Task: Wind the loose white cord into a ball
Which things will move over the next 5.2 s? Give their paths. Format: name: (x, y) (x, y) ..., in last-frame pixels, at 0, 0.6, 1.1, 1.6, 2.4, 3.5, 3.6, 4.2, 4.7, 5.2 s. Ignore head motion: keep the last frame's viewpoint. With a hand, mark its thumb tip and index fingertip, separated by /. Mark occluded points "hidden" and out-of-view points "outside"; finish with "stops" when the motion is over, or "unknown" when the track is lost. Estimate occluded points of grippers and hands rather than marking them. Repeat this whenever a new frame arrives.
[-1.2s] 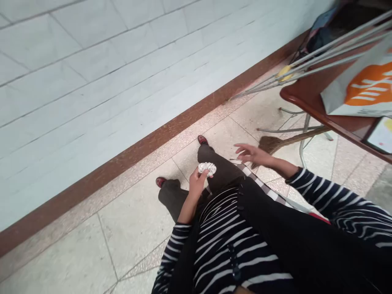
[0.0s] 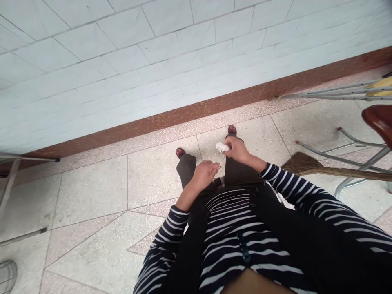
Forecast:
ball of white cord: (222, 147) (217, 153) (217, 173) (219, 148) (216, 148) (231, 118) (239, 112) (228, 131) (230, 130) (220, 162)
left hand: (219, 167)/(220, 172) (217, 168)/(218, 173) (213, 163)/(214, 167) (201, 161)/(203, 166) (228, 157)/(230, 156) (206, 168)/(206, 174) (193, 159)/(194, 165) (218, 142)/(217, 129) (220, 159)/(219, 167) (213, 156)/(215, 159)
right hand: (224, 155)/(225, 148) (218, 160)/(220, 149) (223, 180)/(218, 172) (217, 157)/(221, 146) (219, 156)/(220, 146) (227, 127)/(228, 116) (236, 122)/(238, 108) (226, 140)/(229, 127) (226, 138)/(231, 128) (225, 167)/(219, 161)

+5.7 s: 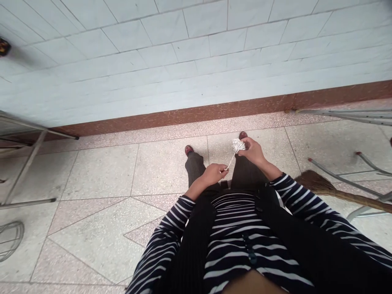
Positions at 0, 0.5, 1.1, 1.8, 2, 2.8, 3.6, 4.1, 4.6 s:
ball of white cord: (238, 145) (234, 159) (231, 161) (238, 169) (236, 165) (268, 122) (246, 119) (283, 74) (232, 124)
left hand: (228, 171)/(225, 177) (226, 166)/(227, 172) (224, 160)/(226, 165) (231, 160)/(235, 164) (230, 152)/(233, 156) (214, 149)/(218, 152) (242, 143)/(242, 149) (219, 162)/(218, 166) (235, 129)/(236, 133)
right hand: (237, 153)/(238, 145) (233, 166)/(234, 157) (234, 170)/(232, 160) (242, 170)/(237, 167) (242, 169)/(236, 164) (268, 133)/(267, 111) (244, 127)/(246, 119) (276, 87)/(284, 75) (233, 136)/(235, 124)

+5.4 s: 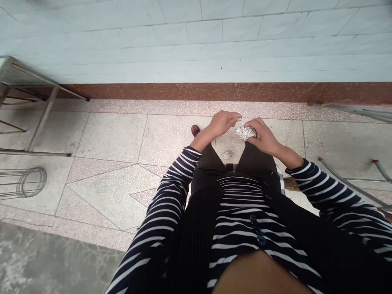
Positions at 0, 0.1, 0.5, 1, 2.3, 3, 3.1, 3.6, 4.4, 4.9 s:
ball of white cord: (247, 132) (246, 134) (254, 112) (248, 134) hidden (258, 106) (258, 100) (248, 97) (242, 140) (273, 85)
left hand: (241, 119)/(238, 127) (241, 123)/(239, 131) (244, 142)/(241, 148) (236, 124)/(234, 130) (241, 136)/(236, 144) (239, 131)/(241, 133) (237, 130)/(241, 130) (243, 113)/(243, 106) (235, 118)/(230, 129) (245, 129)/(242, 138)
right hand: (248, 142)/(244, 131) (246, 143)/(247, 129) (251, 117)/(255, 112) (248, 136)/(249, 130) unknown

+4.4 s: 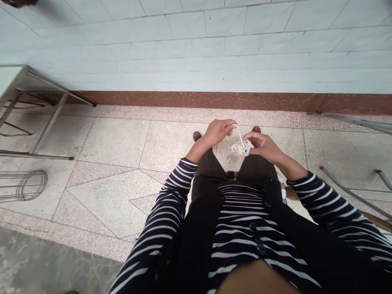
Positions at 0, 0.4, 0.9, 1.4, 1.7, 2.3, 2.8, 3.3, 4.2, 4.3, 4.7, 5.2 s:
ball of white cord: (243, 148) (272, 97) (274, 100) (310, 84) (350, 70) (262, 98) (248, 138) (259, 127) (248, 149) (257, 132) (253, 122) (256, 148)
left hand: (237, 126)/(231, 137) (245, 137)/(243, 146) (234, 138)/(235, 143) (235, 145)/(231, 148) (216, 135)/(217, 143) (255, 127)/(255, 134) (244, 122)/(242, 128) (245, 136)/(238, 145) (239, 133)/(237, 138) (237, 132)/(235, 138) (241, 140)/(240, 145) (238, 139)/(237, 143)
right hand: (244, 151)/(244, 140) (271, 103)/(275, 96) (274, 106)/(281, 98) (303, 96)/(321, 90) (346, 86)/(358, 81) (262, 101)/(269, 92) (252, 144)/(251, 131) (256, 132)/(260, 122) (255, 151)/(250, 142) (260, 136)/(258, 127) (252, 127)/(255, 119) (259, 149)/(250, 141)

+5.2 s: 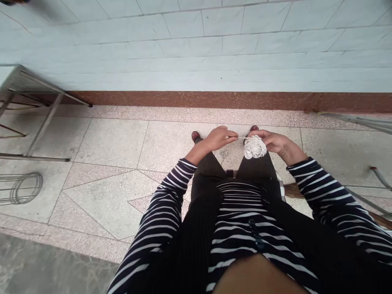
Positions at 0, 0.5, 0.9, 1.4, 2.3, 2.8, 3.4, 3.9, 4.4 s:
ball of white cord: (255, 147) (258, 110) (242, 149) (263, 106) (272, 94) (250, 138) (262, 112) (262, 102) (260, 108)
left hand: (237, 138)/(235, 142) (234, 144)/(232, 150) (233, 135)/(234, 139) (237, 132)/(239, 136) (245, 143)/(240, 151) (241, 127)/(239, 135) (236, 148)/(230, 157) (229, 141)/(230, 133) (238, 143)/(232, 152)
right hand: (257, 147)/(249, 140) (260, 114)/(262, 106) (248, 153)/(244, 144) (263, 107)/(259, 106) (268, 103)/(279, 92) (255, 145)/(253, 132) (262, 116)/(266, 106) (258, 109)/(263, 94) (257, 117)/(260, 105)

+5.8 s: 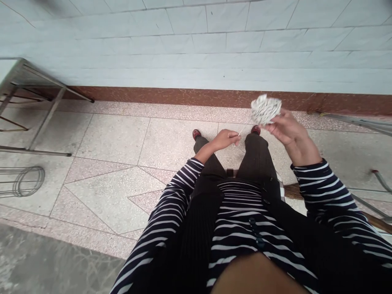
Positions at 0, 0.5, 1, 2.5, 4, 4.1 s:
ball of white cord: (266, 109) (241, 144) (263, 101) (262, 97) (252, 109) (249, 112)
left hand: (240, 138)/(235, 145) (238, 130)/(234, 137) (238, 135)/(241, 135) (237, 144)/(235, 150) (235, 141)/(230, 149) (237, 146)/(231, 152)
right hand: (262, 119)/(265, 112) (256, 122)/(258, 124) (261, 107)/(269, 102) (258, 105)/(265, 94) (252, 115)/(257, 104) (248, 119)/(252, 104)

